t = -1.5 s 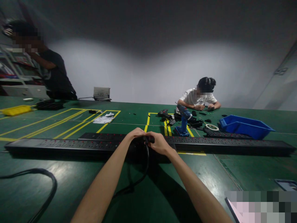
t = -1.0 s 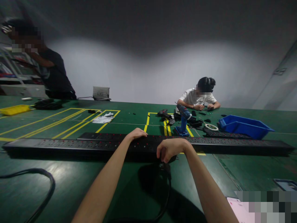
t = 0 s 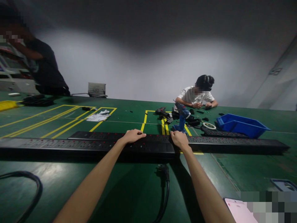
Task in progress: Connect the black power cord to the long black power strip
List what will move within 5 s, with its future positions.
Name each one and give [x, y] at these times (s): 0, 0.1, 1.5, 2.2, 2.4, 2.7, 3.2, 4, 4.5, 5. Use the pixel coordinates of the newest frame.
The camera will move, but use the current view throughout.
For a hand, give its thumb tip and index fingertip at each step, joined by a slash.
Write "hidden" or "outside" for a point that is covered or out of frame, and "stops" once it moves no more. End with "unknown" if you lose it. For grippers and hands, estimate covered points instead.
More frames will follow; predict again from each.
black power cord with plug: [166, 172] [166, 172] [166, 172] [166, 172] [166, 172] [166, 172] [166, 174] [140, 137] [142, 142] [143, 142]
left hand: [146, 135]/[144, 135] [146, 135]/[144, 135] [148, 156]/[143, 136] [148, 157]/[143, 137] [148, 158]/[143, 137] [148, 158]/[144, 138] [158, 178]/[173, 169] [145, 135]/[148, 130] [143, 137]/[147, 133] [140, 138]/[147, 134]
right hand: [172, 131]/[174, 137] [172, 131]/[173, 137] [162, 133]/[166, 138] [162, 133]/[166, 138] [162, 133]/[166, 138] [162, 134]/[166, 138] [163, 134]/[166, 138] [163, 134]/[166, 138] [163, 134]/[166, 138] [163, 134]/[165, 136]

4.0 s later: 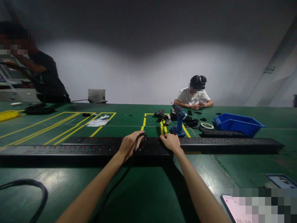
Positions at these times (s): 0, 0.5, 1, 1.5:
black power cord with plug: [139, 139] [141, 144] stops
left hand: [143, 137]/[146, 132] [142, 138]/[146, 135] [139, 139]/[146, 136] [140, 140]/[143, 124]
right hand: [161, 135]/[165, 139] [161, 135]/[165, 139] [162, 135]/[163, 137] [144, 135]/[144, 135]

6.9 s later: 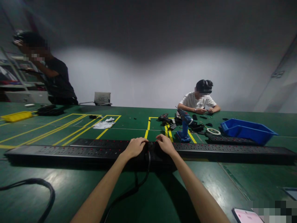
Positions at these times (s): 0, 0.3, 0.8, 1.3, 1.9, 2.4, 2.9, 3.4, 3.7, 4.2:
right hand: [159, 140]/[156, 138] [160, 141]/[156, 140] [158, 143]/[156, 142] [157, 142]/[156, 142] [157, 142]/[156, 142] [157, 142]/[156, 142] [157, 142]/[156, 142] [157, 142]/[156, 142] [157, 142]/[156, 142] [153, 147]/[149, 140]

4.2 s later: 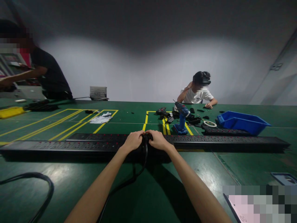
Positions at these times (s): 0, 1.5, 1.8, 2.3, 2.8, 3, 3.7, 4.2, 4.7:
right hand: [150, 140]/[146, 133] [146, 137]/[145, 135] [148, 141]/[145, 133] [145, 141]/[145, 135] [147, 134]/[145, 134] [144, 138]/[145, 134] [145, 145]/[144, 134] [145, 140]/[144, 134] [146, 136]/[146, 133]

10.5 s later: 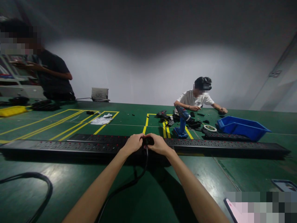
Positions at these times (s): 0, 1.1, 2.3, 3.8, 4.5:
right hand: [147, 146]/[145, 137] [148, 143]/[144, 136] [146, 141]/[145, 136] [146, 145]/[145, 134] [149, 140]/[144, 135]

